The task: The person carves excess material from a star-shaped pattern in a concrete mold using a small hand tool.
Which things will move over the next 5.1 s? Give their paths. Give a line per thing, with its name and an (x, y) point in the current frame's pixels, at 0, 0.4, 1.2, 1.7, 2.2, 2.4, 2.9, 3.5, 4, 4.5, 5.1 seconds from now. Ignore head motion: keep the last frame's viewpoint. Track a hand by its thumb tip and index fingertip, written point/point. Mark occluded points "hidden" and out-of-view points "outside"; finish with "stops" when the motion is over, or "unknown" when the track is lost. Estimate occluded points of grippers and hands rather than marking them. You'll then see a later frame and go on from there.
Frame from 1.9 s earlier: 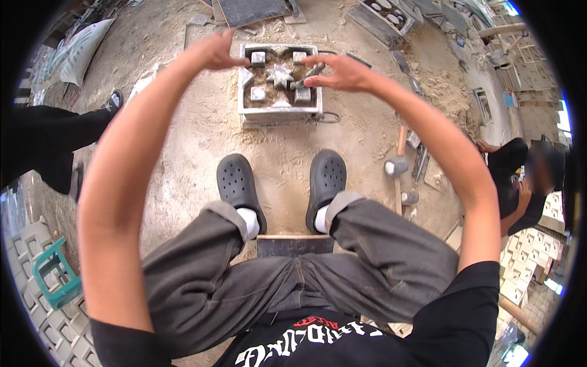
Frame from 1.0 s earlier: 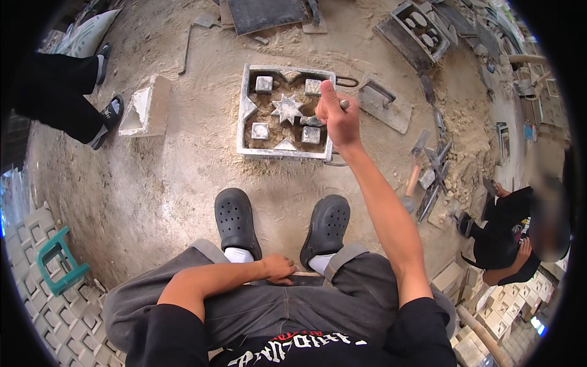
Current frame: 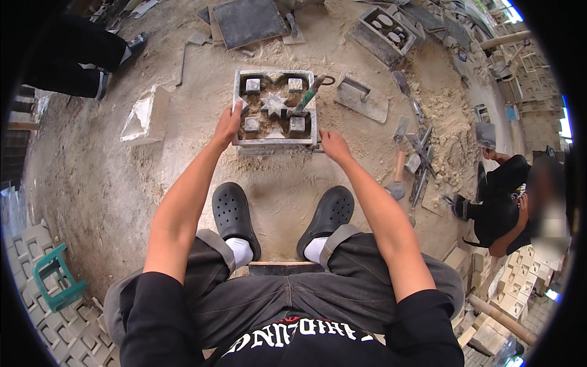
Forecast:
metal tamping tool with green-wrapped handle: (307, 97) (307, 97) (307, 97) (285, 105) (285, 113) (297, 111) (322, 90) (363, 78) (374, 82) (336, 107) (318, 124)
left hand: (241, 101)/(240, 108) (234, 110)/(242, 117) (242, 107)/(245, 111) (227, 89)/(218, 85) (270, 108)/(274, 85) (276, 89)/(278, 74) (293, 110)/(296, 94) (311, 128)/(303, 99) (286, 168)/(298, 137) (287, 170)/(288, 131) (265, 148)/(229, 111)
right hand: (322, 127)/(326, 136) (317, 132)/(320, 147) (322, 136)/(325, 144) (282, 87)/(276, 103) (274, 115)/(284, 117) (290, 103)/(295, 114) (379, 58)/(363, 92) (430, 55)/(409, 80) (435, 56)/(414, 85) (383, 62)/(369, 99) (318, 101)/(319, 130)

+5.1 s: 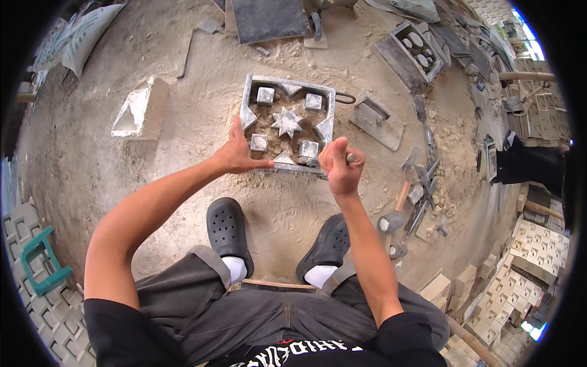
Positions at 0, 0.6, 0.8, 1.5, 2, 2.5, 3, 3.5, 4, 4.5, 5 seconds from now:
metal tamping tool with green-wrapped handle: (338, 160) (337, 160) (326, 158) (337, 154) (330, 156) (324, 157) (341, 158) (313, 137) (319, 133) (308, 126) (308, 132)
right hand: (345, 139)/(338, 168) (339, 134)/(336, 168) (316, 138)/(321, 161) (323, 137)/(327, 160) (320, 137)/(324, 158) (312, 139)/(318, 159) (357, 138)/(348, 158) (302, 112)/(313, 140) (310, 103)/(310, 136) (301, 99)/(307, 130) (296, 104)/(302, 132)

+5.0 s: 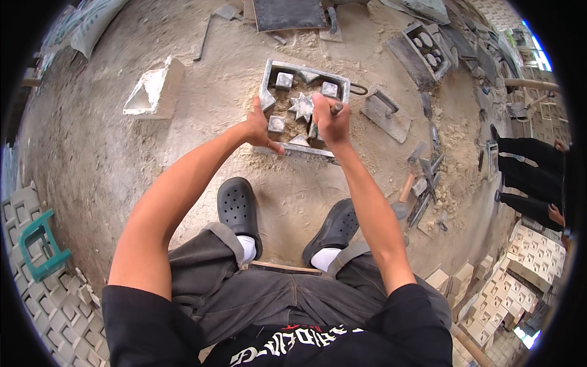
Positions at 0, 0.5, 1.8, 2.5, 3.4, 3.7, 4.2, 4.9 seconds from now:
right hand: (317, 89)/(321, 116) (334, 91)/(337, 120) (318, 100)/(325, 124) (323, 84)/(323, 111) (337, 92)/(335, 119) (329, 81)/(333, 110) (304, 87)/(309, 112) (329, 94)/(330, 119)

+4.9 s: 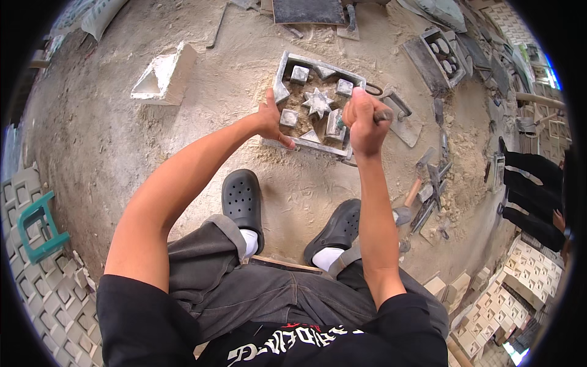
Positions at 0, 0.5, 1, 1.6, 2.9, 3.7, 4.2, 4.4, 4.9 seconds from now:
metal tamping tool with green-wrapped handle: (352, 120) (342, 118) (345, 128) (339, 119) (375, 120) (352, 134) (360, 143) (367, 144) (362, 135)
right hand: (350, 93)/(348, 119) (338, 98)/(343, 122) (338, 98)/(339, 122) (331, 96)/(333, 120) (402, 100)/(389, 128) (340, 124)/(352, 143) (362, 123)/(364, 147) (365, 121)/(365, 145) (359, 112)/(359, 138)

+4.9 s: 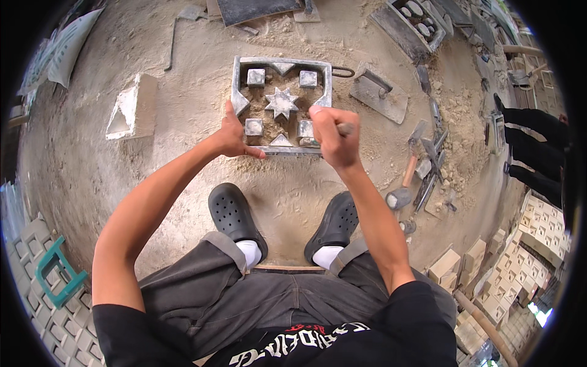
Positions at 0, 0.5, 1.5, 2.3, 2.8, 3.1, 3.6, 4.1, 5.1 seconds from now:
metal tamping tool with green-wrapped handle: (330, 134) (326, 140) (338, 137) (353, 131) (339, 119) (336, 117) (340, 116) (343, 121) (349, 127)
right hand: (321, 109)/(328, 137) (320, 114)/(328, 140) (338, 107)/(341, 135) (351, 100)/(352, 133) (325, 100)/(330, 124) (312, 104)/(325, 124) (337, 94)/(342, 121) (336, 99)/(339, 122) (331, 100)/(334, 121)

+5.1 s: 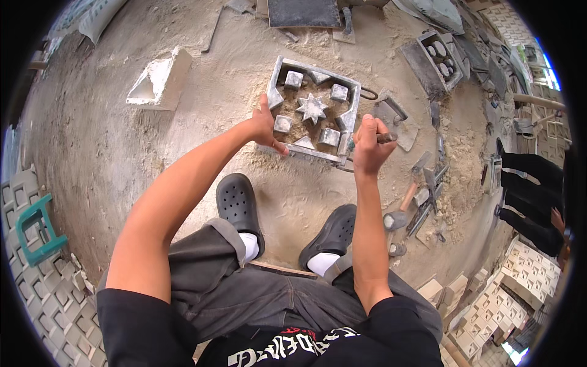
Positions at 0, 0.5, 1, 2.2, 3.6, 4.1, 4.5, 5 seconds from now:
metal tamping tool with green-wrapped handle: (365, 140) (371, 150) (356, 153) (346, 147) (349, 123) (352, 119) (359, 118) (349, 116)
right hand: (354, 114)/(353, 133) (399, 144)/(389, 162) (352, 142)/(356, 157) (342, 134)/(346, 152) (351, 101)/(352, 124) (361, 94)/(360, 119) (369, 92)/(361, 113) (353, 91)/(350, 111)

